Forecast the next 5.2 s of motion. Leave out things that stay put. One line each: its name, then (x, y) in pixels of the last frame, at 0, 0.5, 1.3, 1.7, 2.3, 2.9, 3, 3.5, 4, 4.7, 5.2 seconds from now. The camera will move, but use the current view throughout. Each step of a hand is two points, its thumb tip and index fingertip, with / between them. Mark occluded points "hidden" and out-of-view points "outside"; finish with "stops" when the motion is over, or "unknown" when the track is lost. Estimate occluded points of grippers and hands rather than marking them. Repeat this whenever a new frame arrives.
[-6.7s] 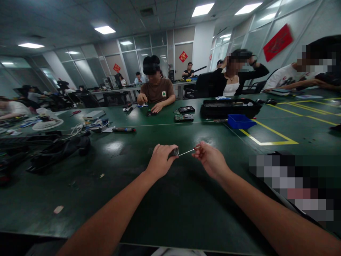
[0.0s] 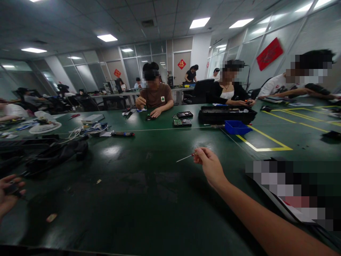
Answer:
small red-handled screwdriver: (188, 156) (188, 156) (187, 157) (186, 165) (184, 157) (185, 158) stops
black cylindrical part with silver rim: hidden hidden (103, 154) (170, 161) (169, 162) (170, 162) (170, 162) (171, 163) (172, 160) (171, 161) (171, 163)
right hand: (196, 147)/(194, 152) (197, 148)/(194, 151) (193, 150)/(190, 153) (190, 152)/(189, 160) (192, 151)/(189, 152) (191, 152)/(194, 162) (191, 153)/(193, 162) (192, 154)/(188, 152) (197, 148)/(193, 154) (192, 152)/(189, 154) (195, 152)/(192, 154)

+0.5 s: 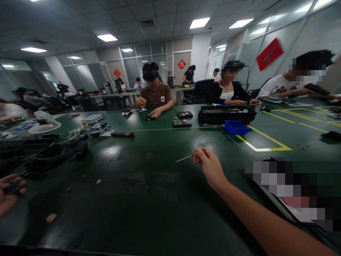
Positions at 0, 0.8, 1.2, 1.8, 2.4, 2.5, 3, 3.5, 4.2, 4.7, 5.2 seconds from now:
small red-handled screwdriver: (188, 156) (187, 157) (186, 165) (184, 157) (185, 158) (185, 159) (185, 160) (187, 157) stops
black cylindrical part with silver rim: hidden (103, 154) (170, 161) (169, 162) (170, 162) (170, 162) (171, 163) (172, 160) (171, 162) stops
right hand: (197, 148)/(194, 152) (193, 150)/(190, 154) (190, 152)/(189, 160) (192, 151)/(190, 152) (191, 152)/(194, 162) (191, 153)/(193, 162) (192, 154)/(188, 152) (197, 148)/(193, 154) (192, 152)/(189, 154) (195, 152)/(192, 154) (196, 152)/(193, 154)

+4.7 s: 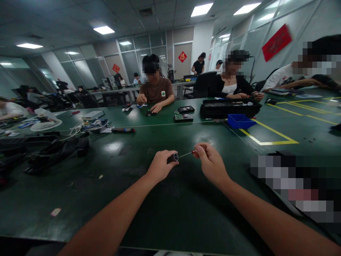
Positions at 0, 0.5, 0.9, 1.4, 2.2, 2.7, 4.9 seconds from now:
black cylindrical part with silver rim: (173, 158) (174, 159) (172, 157) (161, 148) (173, 157) (124, 148) hidden
left hand: (178, 163)/(178, 153) (178, 163)/(178, 154) (177, 161)/(178, 152) (167, 146)/(166, 146) (176, 158)/(177, 158) (128, 140)/(130, 141) unknown

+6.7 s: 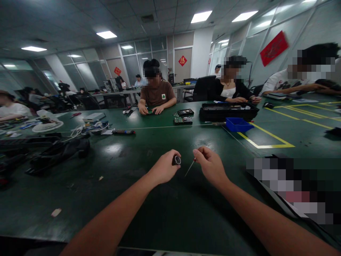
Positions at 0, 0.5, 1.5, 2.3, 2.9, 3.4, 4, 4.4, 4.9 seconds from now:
small red-handled screwdriver: (191, 165) (187, 154) (188, 154) (187, 156) (189, 154) (189, 154) (189, 157) (187, 156) (190, 154)
black cylindrical part with silver rim: (176, 160) (171, 160) (173, 158) (171, 159) (172, 157) (173, 160) (174, 162) (174, 161) (167, 153)
left hand: (178, 166)/(181, 158) (176, 164)/(178, 155) (176, 163)/(178, 153) (175, 163)/(178, 154) (176, 162)/(179, 153) (177, 164)/(180, 154) (175, 165)/(180, 157) (176, 165)/(180, 156) (170, 155)/(171, 146)
right hand: (194, 150)/(195, 157) (193, 150)/(191, 150) (195, 148)/(194, 150) (196, 151)/(189, 152) (199, 145)/(195, 150) (197, 147)/(193, 150) (194, 150)/(192, 152) (193, 151)/(190, 153) (196, 149)/(194, 150)

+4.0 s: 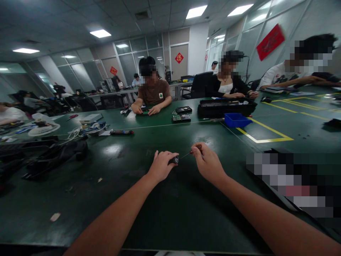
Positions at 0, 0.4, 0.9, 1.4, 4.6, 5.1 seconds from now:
black cylindrical part with silver rim: (174, 160) (174, 159) (166, 151) (171, 154) hidden hidden
left hand: (175, 163)/(179, 155) (176, 163)/(179, 154) (170, 153)/(170, 144) (178, 156)/(179, 156) unknown

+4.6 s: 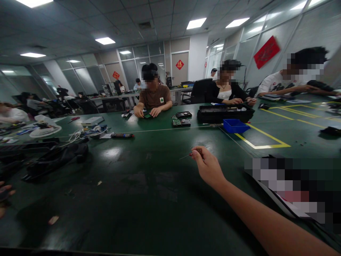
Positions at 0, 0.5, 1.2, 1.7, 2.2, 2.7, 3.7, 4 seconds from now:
black cylindrical part with silver rim: hidden hidden (90, 161) (170, 158) (168, 161) stops
right hand: (194, 151)/(191, 152) (193, 151)/(191, 152) (191, 153)/(189, 155) (188, 156)/(188, 160) (193, 154)/(191, 152) (192, 153)/(190, 153) (187, 158)/(186, 158) (190, 157)/(186, 157)

